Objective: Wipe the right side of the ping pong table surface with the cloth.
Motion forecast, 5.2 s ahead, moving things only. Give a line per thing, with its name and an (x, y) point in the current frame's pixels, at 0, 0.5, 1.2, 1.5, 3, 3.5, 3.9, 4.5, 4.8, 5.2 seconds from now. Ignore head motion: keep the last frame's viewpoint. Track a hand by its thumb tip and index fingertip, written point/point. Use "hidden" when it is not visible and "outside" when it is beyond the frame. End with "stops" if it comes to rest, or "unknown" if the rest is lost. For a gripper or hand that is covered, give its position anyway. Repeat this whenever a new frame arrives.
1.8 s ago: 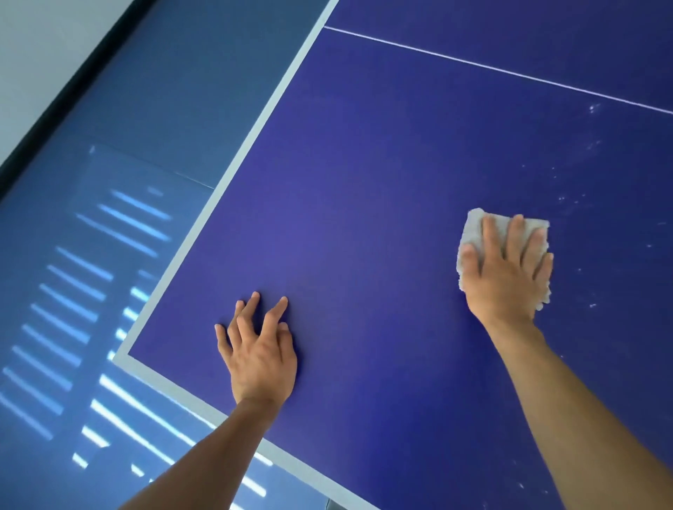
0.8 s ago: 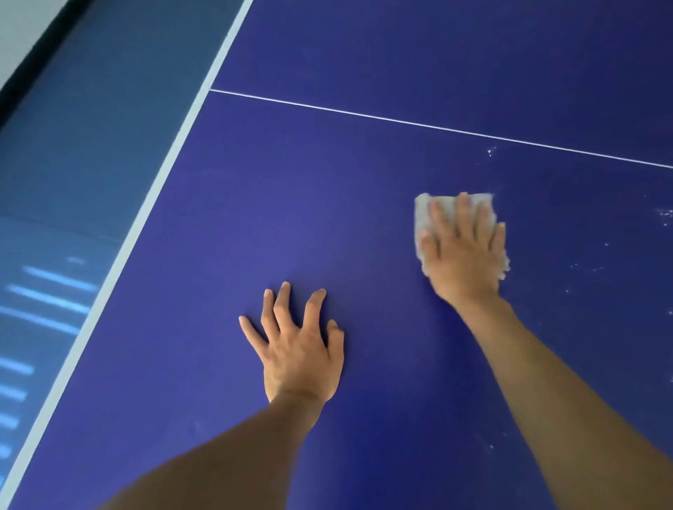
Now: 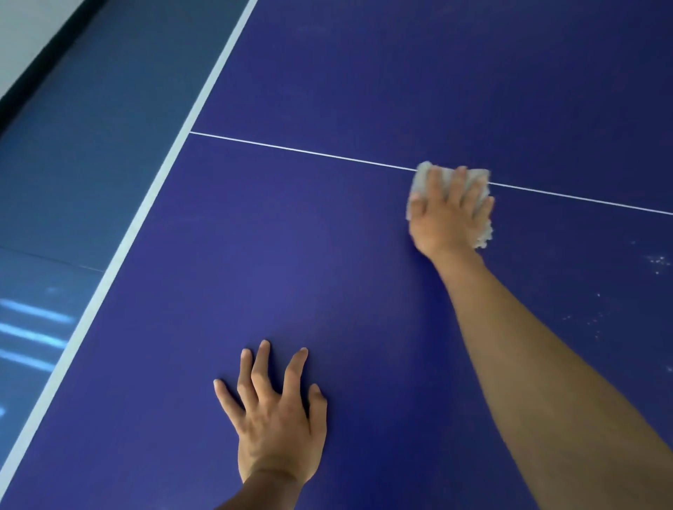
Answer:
light gray cleaning cloth: (451, 203) (544, 272) (403, 271) (425, 296) (486, 454) (500, 505) (384, 452) (333, 360) (205, 391) outside
left hand: (310, 391)/(294, 356) (310, 389)/(295, 354) (310, 389)/(296, 352) (308, 389)/(294, 354) outside/(262, 486) outside outside outside outside outside
right hand: (422, 195)/(442, 169) (511, 253)/(541, 229) (375, 265)/(385, 233) (399, 299)/(400, 264) (454, 463)/(446, 406) (462, 504)/(462, 446) (350, 474)/(338, 420) (301, 369)/(300, 328) (176, 413)/(162, 372) outside/(255, 473)

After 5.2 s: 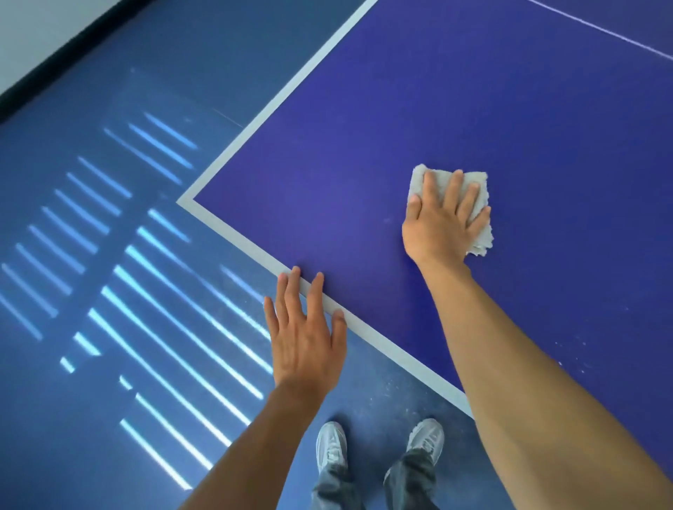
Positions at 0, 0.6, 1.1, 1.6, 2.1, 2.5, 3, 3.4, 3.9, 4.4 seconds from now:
light gray cleaning cloth: (450, 209) (498, 304) (614, 349) (663, 371) (551, 324) (587, 345) (622, 406) (592, 399) (571, 387) (593, 331)
left hand: (334, 309)/(317, 278) (336, 310)/(318, 276) (433, 352)/(434, 313) (437, 354)/(433, 314) (437, 351)/(431, 313) (465, 354)/(449, 324) (651, 476)/(594, 375) (585, 415)/(619, 405) (524, 405)/(509, 371) (429, 336)/(401, 302)
right hand: (421, 201)/(433, 175) (467, 297)/(474, 264) (587, 338)/(591, 301) (634, 356)/(645, 319) (520, 338)/(511, 296) (580, 371)/(585, 379) outside/(619, 380) outside/(612, 376) (609, 378)/(645, 343) (576, 324)/(600, 297)

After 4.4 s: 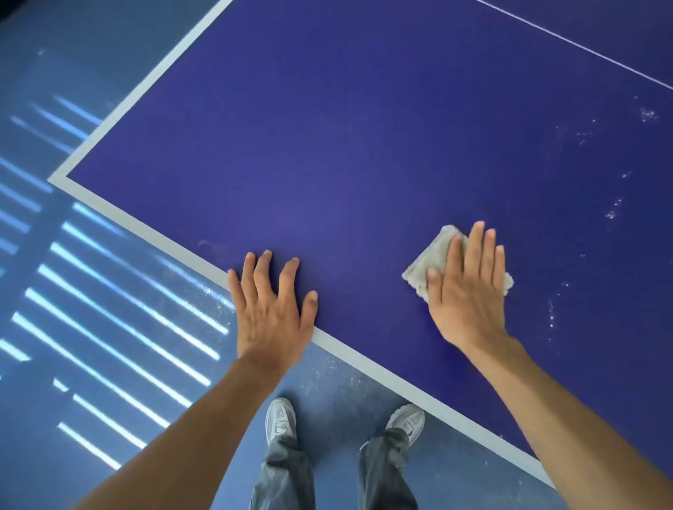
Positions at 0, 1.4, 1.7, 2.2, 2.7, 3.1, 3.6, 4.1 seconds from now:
light gray cleaning cloth: (455, 274) (232, 226) (388, 142) (297, 170) (197, 155) (316, 19) (205, 103) (396, 244)
left hand: (307, 292)/(286, 263) (165, 267)/(159, 254) (232, 231)/(225, 215) (239, 226)/(223, 215) stops
right hand: (439, 270)/(463, 245) (203, 237)/(213, 199) (361, 130)/(390, 109) (279, 182)/(272, 147) (171, 167)/(162, 131) (288, 10)/outside (182, 110)/(180, 79) (372, 243)/(397, 212)

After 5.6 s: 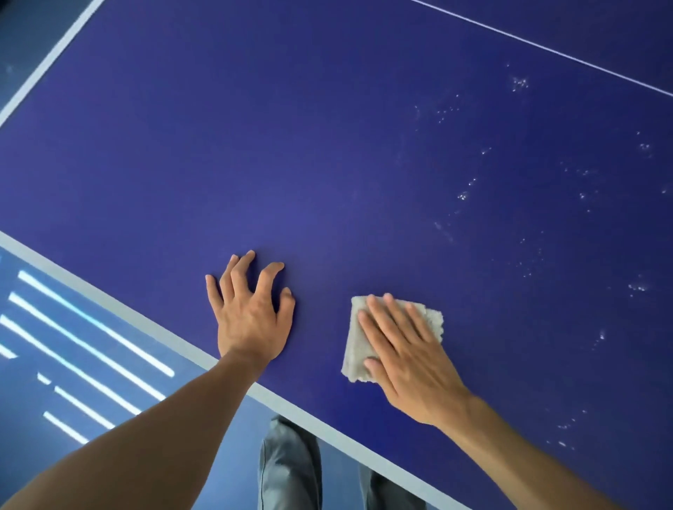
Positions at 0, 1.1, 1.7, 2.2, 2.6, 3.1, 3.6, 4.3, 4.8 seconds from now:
light gray cleaning cloth: (390, 341) (267, 224) (407, 205) (424, 129) (487, 91) (471, 117) (370, 27) (416, 147) (375, 236)
left hand: (282, 290)/(274, 268) (275, 290)/(267, 279) (314, 176)/(311, 158) (349, 148)/(344, 127) (349, 148)/(343, 127) (348, 148)/(342, 129) (347, 150)/(342, 128) (345, 148)/(342, 130) (352, 150)/(348, 130)
right hand: (371, 351)/(370, 308) (239, 242)/(238, 201) (382, 207)/(407, 177) (399, 129)/(429, 105) (467, 69)/(510, 66) (448, 109)/(480, 95) (342, 22)/(363, 0) (395, 155)/(402, 129) (350, 246)/(367, 210)

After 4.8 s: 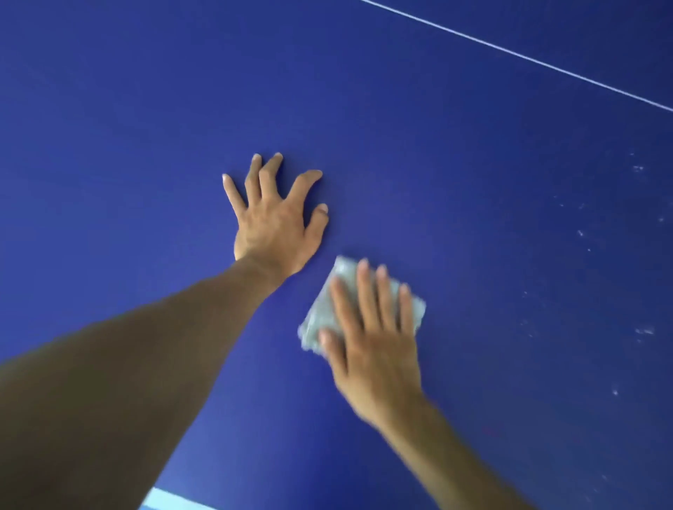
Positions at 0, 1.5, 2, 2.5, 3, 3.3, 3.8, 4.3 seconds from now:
light gray cleaning cloth: (360, 313) (454, 467) (366, 369) (273, 233) (475, 500) outside (607, 488) outside
left hand: (319, 208)/(310, 178) (289, 482)/(270, 441) (264, 463)/(238, 426) (266, 456)/(240, 422) (265, 458)/(240, 424) (266, 462)/(240, 427) (263, 482)/(242, 450) (427, 496)/(414, 451)
right hand: (332, 330)/(346, 280) (424, 481)/(429, 423) (343, 384)/(343, 333) (247, 255)/(252, 205) outside/(456, 445) outside/(412, 492) (579, 487)/(612, 441) (666, 488)/outside

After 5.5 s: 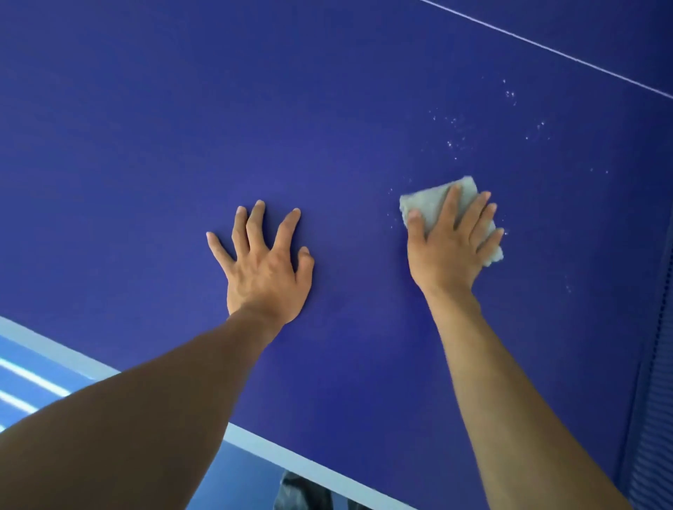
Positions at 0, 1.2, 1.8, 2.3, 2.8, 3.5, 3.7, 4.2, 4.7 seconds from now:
light gray cleaning cloth: (451, 225) (452, 110) (395, 72) (510, 176) (416, 123) (361, 173) (488, 240) (451, 334) (380, 297)
right hand: (417, 215)/(460, 192) (422, 99)/(459, 81) (364, 64)/(399, 45) (480, 161)/(525, 150) (390, 133)/(412, 99) (335, 185)/(353, 145) (456, 245)/(486, 215) (417, 343)/(446, 299) (349, 310)/(371, 265)

